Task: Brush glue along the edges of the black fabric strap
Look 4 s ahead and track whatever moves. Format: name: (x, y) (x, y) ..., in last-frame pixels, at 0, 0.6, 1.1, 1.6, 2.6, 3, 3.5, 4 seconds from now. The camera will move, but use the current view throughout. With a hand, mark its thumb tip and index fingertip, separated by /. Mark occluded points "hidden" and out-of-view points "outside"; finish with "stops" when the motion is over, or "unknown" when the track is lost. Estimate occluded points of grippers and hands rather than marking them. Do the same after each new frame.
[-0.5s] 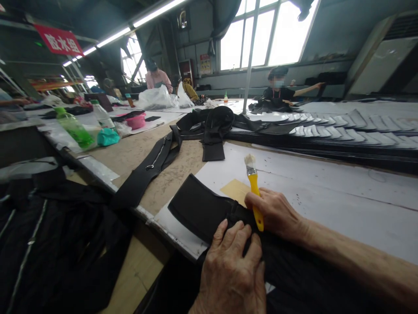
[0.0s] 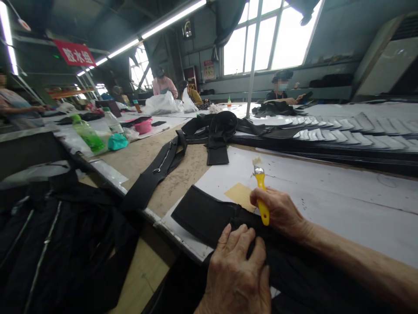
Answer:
yellow-handled glue brush: (261, 191) (277, 201) (245, 192) (263, 192) (269, 189) (271, 204) (299, 229) (291, 212)
black fabric strap with zipper: (310, 272) (303, 262) (299, 261) (299, 258) (306, 262) (308, 266) (313, 282) (320, 275)
right hand: (258, 202)/(253, 205) (253, 204)/(252, 208) (225, 202)/(235, 210) (241, 197)/(251, 210) (247, 196)/(255, 205) (249, 212)/(259, 222) (270, 234)/(293, 244) (265, 221)/(279, 231)

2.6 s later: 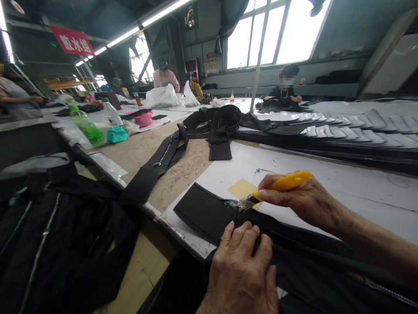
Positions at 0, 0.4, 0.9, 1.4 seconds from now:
yellow-handled glue brush: (280, 186) (281, 202) (314, 230) (305, 211)
black fabric strap with zipper: (317, 263) (320, 269) (326, 285) (334, 278)
right hand: (256, 193)/(263, 202) (258, 210)/(267, 220) (281, 234)/(306, 245) (275, 221)/(289, 231)

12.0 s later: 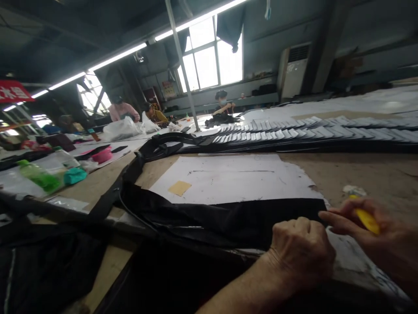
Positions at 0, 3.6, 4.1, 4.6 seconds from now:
yellow-handled glue brush: (364, 215) outside outside outside
left hand: (318, 235)/(317, 235) (235, 186)/(232, 181) (295, 233)/(302, 226) (284, 234)/(298, 240)
right hand: (324, 212)/(342, 214) (384, 235)/(389, 230) (387, 233)/(391, 231) outside

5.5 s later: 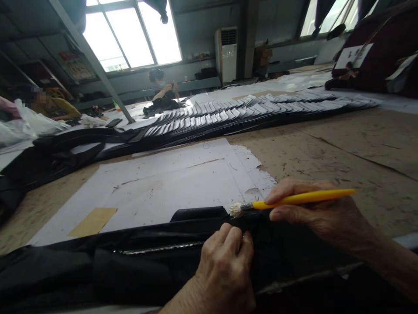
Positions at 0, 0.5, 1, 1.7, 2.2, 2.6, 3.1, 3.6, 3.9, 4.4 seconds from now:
yellow-handled glue brush: (294, 200) (316, 197) (253, 188) (280, 205) (292, 254) (316, 222) (320, 200) (316, 198) (321, 201) (336, 216)
left hand: (246, 263)/(256, 240) (242, 261)/(253, 238) (250, 267)/(254, 242) (248, 267)/(254, 242) (250, 270)/(256, 248) (248, 269)/(254, 242) (247, 263)/(257, 237) (254, 267)/(264, 231) (252, 264)/(265, 232) (250, 266)/(266, 233)
right hand: (266, 211)/(267, 205) (287, 210)/(292, 210) (233, 207)/(237, 210) (249, 218)/(253, 219) (266, 254)/(260, 252) (283, 233)/(279, 226) (295, 213)/(297, 211) (286, 208)/(287, 208) (297, 213)/(302, 214) (305, 223)/(315, 228)

